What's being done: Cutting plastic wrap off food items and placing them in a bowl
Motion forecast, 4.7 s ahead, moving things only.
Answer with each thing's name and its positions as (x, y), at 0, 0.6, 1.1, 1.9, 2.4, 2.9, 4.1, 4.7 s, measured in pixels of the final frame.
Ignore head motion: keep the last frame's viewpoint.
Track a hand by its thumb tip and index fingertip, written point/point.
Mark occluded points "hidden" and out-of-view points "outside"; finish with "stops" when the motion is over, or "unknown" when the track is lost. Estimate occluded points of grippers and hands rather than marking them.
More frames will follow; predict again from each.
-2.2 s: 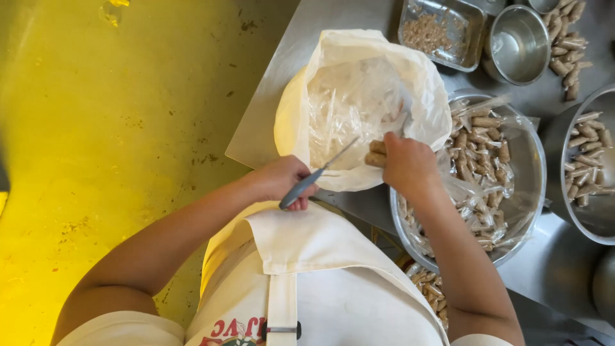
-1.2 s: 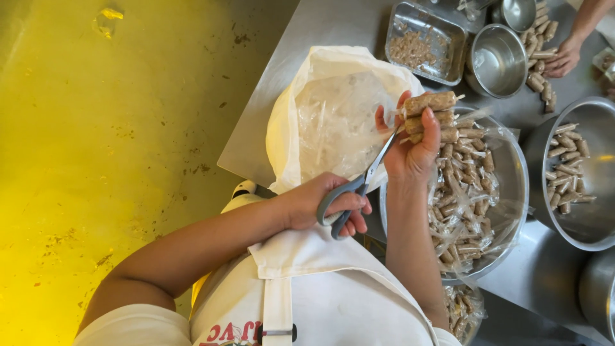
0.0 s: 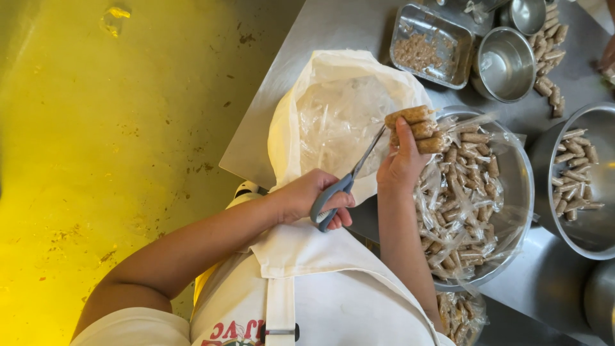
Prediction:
gray-handled scissors: (348, 181) (356, 198) (341, 186) (344, 181) (352, 179) (344, 179) (362, 181) (370, 190)
bunch of wrapped sausages: (415, 130) (423, 131) (444, 148) hidden hidden hidden hidden hidden
bunch of wrapped sausages: hidden hidden hidden hidden (497, 185) (483, 181) (532, 214) (487, 167)
left hand: (355, 201)/(351, 208) (356, 217)/(355, 228) (346, 199)/(344, 210) (348, 191)/(348, 202) (357, 194)/(356, 201) (350, 194)/(349, 199) (368, 198)/(364, 202) (377, 214)/(371, 201)
right hand: (394, 117)/(419, 120) (423, 118)/(420, 121) (451, 138)/(453, 138) (441, 158)/(470, 167) (485, 178)/(487, 185) (472, 182)/(477, 184) (512, 202)/(523, 200) (465, 172)/(480, 160)

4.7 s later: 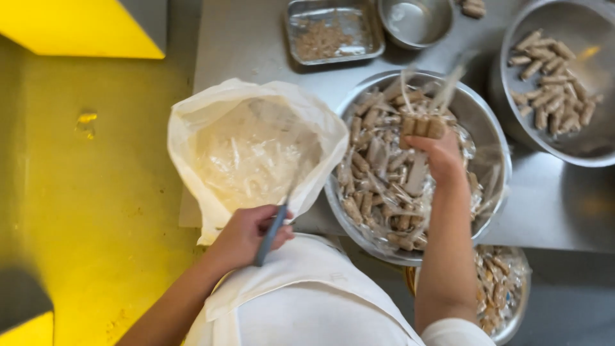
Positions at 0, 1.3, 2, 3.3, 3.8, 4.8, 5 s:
gray-handled scissors: (282, 211) (246, 224) (245, 230) (229, 239) (258, 219) (237, 215) (240, 224)
bunch of wrapped sausages: (423, 130) (296, 165) (307, 152) (290, 125) (309, 113) (304, 132) (310, 125)
left hand: (293, 235)/(291, 220) (248, 247)/(245, 247) (244, 255)/(242, 250) (231, 261)/(243, 262) (265, 242)/(275, 244) (243, 233)/(258, 240) (247, 247)/(258, 249)
right hand: (402, 143)/(414, 125) (297, 190)/(298, 165) (318, 162)/(315, 149) (278, 145)/(280, 128) (300, 111)/(296, 98) (293, 127)/(294, 113) (297, 119)/(303, 113)

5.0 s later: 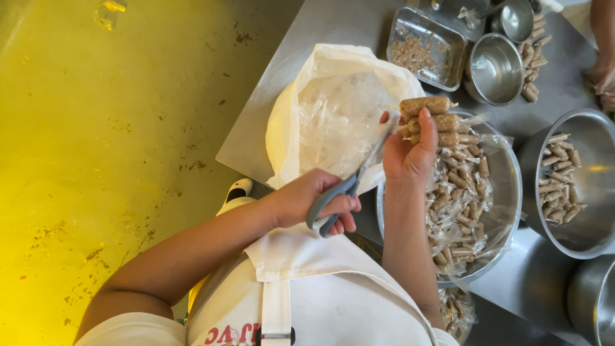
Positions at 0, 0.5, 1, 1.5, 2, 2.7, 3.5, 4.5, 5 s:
gray-handled scissors: (353, 179) (351, 174) (351, 173) (357, 180) (353, 175) (337, 166) (349, 165) (374, 188) (379, 190)
bunch of wrapped sausages: (430, 121) (424, 126) (425, 123) (433, 120) (432, 118) (415, 132) hidden hidden hidden
bunch of wrapped sausages: hidden hidden hidden hidden hidden hidden hidden (439, 221) (440, 209)
left hand: (357, 202)/(355, 209) (355, 192)/(355, 201) (355, 195)/(355, 204) (359, 203)/(359, 210) (356, 198)/(355, 203) (343, 180)/(341, 189) (353, 183)/(351, 187) (380, 205)/(377, 206) (385, 209)/(380, 209)
right hand: (427, 110)/(423, 108) (420, 113)/(418, 110) (421, 110)/(419, 105) (433, 109)/(426, 108) (437, 108)/(426, 106) (420, 123)/(412, 126) (422, 198)/(434, 198) (430, 231)/(439, 210) (438, 213)/(441, 197)

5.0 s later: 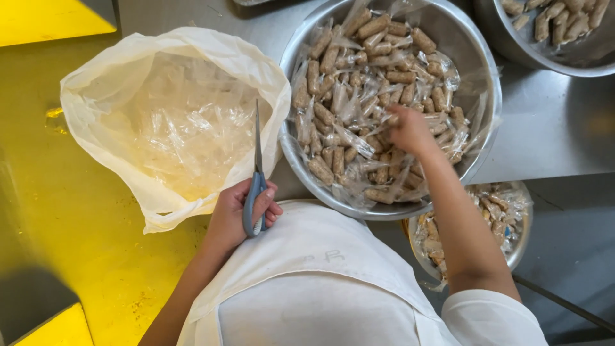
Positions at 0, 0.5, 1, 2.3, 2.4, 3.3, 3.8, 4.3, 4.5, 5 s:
gray-handled scissors: (258, 176) (269, 173) (268, 172) (327, 124) (327, 123) (244, 161) (236, 197) (192, 201) (185, 201) (176, 200)
bunch of wrapped sausages: (394, 125) (437, 98) (442, 99) (348, 114) (351, 116) (392, 79) (349, 79) (245, 123) (239, 124) (235, 118)
left hand: (272, 193)/(275, 192) (283, 189)/(284, 189) (283, 188)/(283, 185) (338, 144)/(326, 116) (338, 146)/(322, 115) (266, 191)/(256, 165) (239, 224)/(233, 220) (192, 228)/(190, 222) (185, 229)/(183, 224) (177, 228)/(171, 225)
right hand: (394, 132)/(388, 112) (429, 105)/(447, 95) (442, 110)/(453, 96) (347, 109)/(330, 118) (334, 126)/(329, 121) (390, 96)/(399, 85) (339, 108)/(334, 79) (252, 157)/(240, 130) (245, 153)/(236, 126) (241, 139)/(240, 116)

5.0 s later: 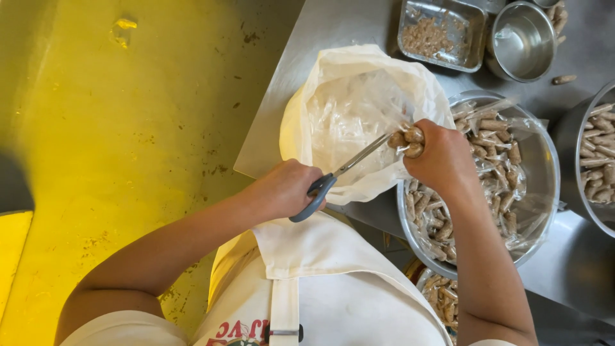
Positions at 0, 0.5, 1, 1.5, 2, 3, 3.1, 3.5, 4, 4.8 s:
gray-handled scissors: (331, 179) (342, 191) (339, 184) (338, 185) (335, 182) (385, 200) (388, 200) (355, 147) (444, 155) (375, 186)
bunch of wrapped sausages: (407, 140) (402, 127) (393, 133) (392, 141) (393, 145) (495, 108) (494, 112) (493, 128) (437, 113) (472, 122)
left hand: (321, 202)/(311, 196) (339, 214)/(337, 216) (336, 208)/(333, 211) (336, 207)/(332, 210) (332, 206)/(327, 209) (380, 223)/(380, 220) (383, 227)/(382, 227) (370, 166)/(367, 176) (404, 161)/(430, 123) (378, 210)/(370, 215)
right hand: (406, 158)/(409, 140) (411, 141)/(421, 133) (402, 150)/(412, 141) (403, 158)/(411, 147) (405, 160)/(409, 150) (502, 99)/(494, 88) (501, 103)/(495, 89) (498, 125)/(502, 108) (445, 112)/(434, 96) (486, 117)/(473, 101)

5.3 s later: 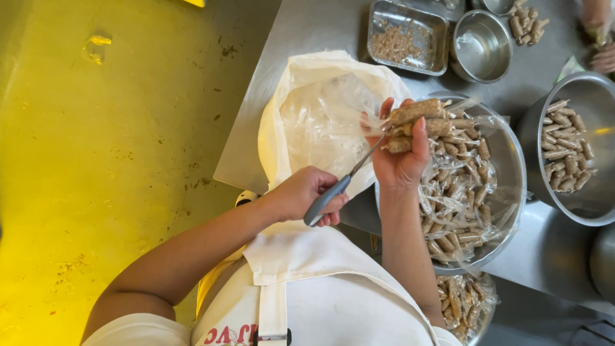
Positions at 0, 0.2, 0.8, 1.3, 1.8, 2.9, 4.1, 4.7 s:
gray-handled scissors: (345, 181) (342, 191) (346, 180) (339, 185) (317, 176) (356, 179) (379, 177) (378, 192)
bunch of wrapped sausages: (416, 125) (420, 124) (408, 130) (407, 132) (433, 153) hidden hidden hidden
bunch of wrapped sausages: hidden hidden hidden hidden hidden (472, 123) (461, 145) (455, 161)
left hand: (345, 206)/(343, 209) (340, 217)/(339, 216) (346, 205)/(344, 206) (344, 205)/(344, 211) (328, 187)/(326, 196) (368, 191)/(364, 197) (388, 193)/(382, 191) (376, 214)/(366, 202)
right hand: (422, 120)/(413, 105) (426, 118)/(416, 104) (404, 120)/(402, 111) (402, 124)/(399, 115) (440, 140)/(436, 139) (480, 129)/(478, 126) (455, 153)/(467, 146) (435, 176)/(446, 143)

